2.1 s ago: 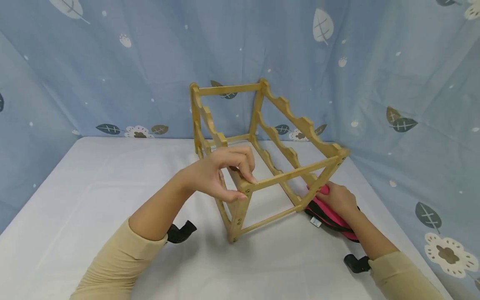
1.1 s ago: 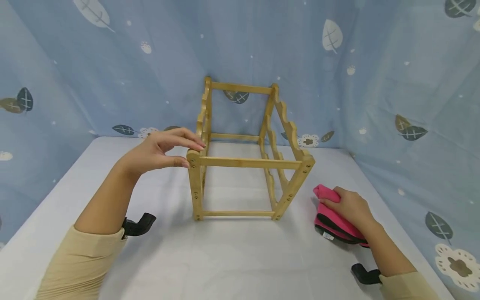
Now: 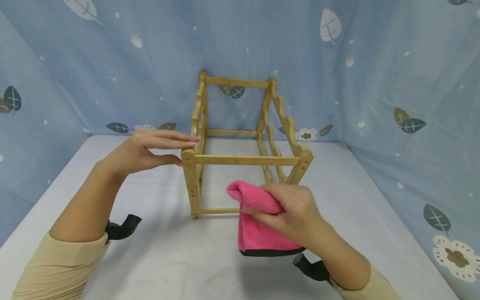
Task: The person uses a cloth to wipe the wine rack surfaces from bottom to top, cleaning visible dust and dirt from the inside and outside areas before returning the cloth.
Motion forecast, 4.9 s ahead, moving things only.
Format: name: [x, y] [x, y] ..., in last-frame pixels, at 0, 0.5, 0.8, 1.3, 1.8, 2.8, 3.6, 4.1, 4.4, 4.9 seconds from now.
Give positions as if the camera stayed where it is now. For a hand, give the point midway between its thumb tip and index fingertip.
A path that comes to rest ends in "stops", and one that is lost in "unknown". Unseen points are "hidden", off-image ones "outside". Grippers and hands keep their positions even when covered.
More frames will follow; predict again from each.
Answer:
pink cloth with black trim: [264, 220] [209, 191] [208, 191] [211, 207] [214, 222] [227, 239] [315, 204] [326, 190] [326, 194] [316, 214]
right hand: [249, 206] [195, 172] [193, 173] [195, 187] [198, 205] [206, 225] [302, 187] [318, 173] [314, 178] [299, 197]

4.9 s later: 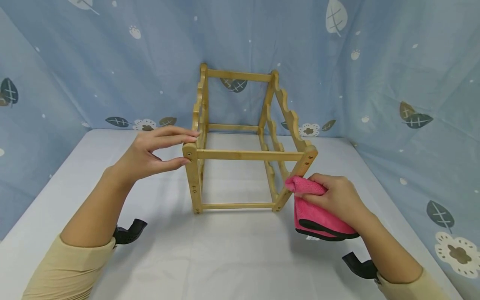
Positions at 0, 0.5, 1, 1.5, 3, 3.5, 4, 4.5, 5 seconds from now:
pink cloth with black trim: [319, 212] [313, 222] [304, 229] [307, 235] [214, 191] [215, 190] [227, 191] [251, 193] [280, 194]
right hand: [303, 194] [292, 205] [282, 214] [285, 223] [207, 172] [210, 170] [223, 170] [252, 171] [285, 171]

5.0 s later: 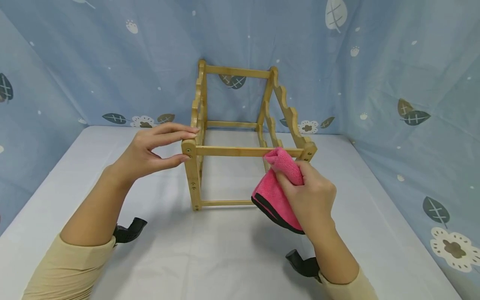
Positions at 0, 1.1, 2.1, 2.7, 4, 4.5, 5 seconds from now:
pink cloth with black trim: [279, 192] [276, 211] [233, 229] [232, 226] [270, 229] [292, 232] [315, 228]
left hand: [188, 149] [188, 148] [188, 148] [188, 148] [188, 148] [188, 148] [199, 145]
right hand: [284, 169] [272, 191] [212, 219] [215, 215] [255, 215] [279, 217] [303, 214]

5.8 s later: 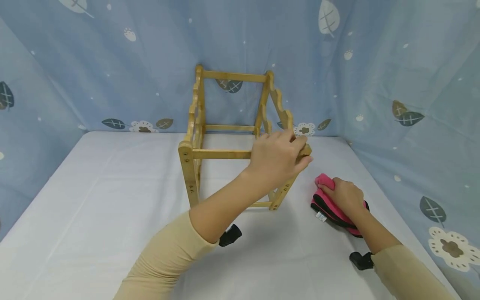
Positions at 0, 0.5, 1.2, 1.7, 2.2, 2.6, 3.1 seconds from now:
wooden wine rack: [238, 139] [237, 140] [236, 149] [253, 152] [248, 146] [242, 141] [242, 139]
pink cloth with black trim: [336, 206] [336, 203] [337, 204] [336, 203] [337, 203] [336, 204] [335, 189]
left hand: [308, 149] [310, 155] [297, 180] [270, 189] [219, 171] [186, 151] [177, 148]
right hand: [328, 191] [328, 184] [327, 184] [328, 185] [327, 183] [328, 183] [328, 169]

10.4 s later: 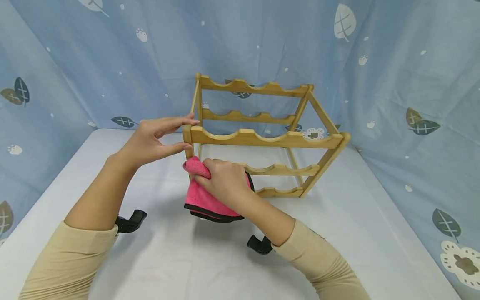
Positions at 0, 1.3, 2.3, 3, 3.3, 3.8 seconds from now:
pink cloth with black trim: [214, 193] [217, 212] [216, 209] [217, 171] [213, 170] [229, 173]
right hand: [198, 178] [199, 202] [198, 200] [198, 154] [198, 153] [218, 155]

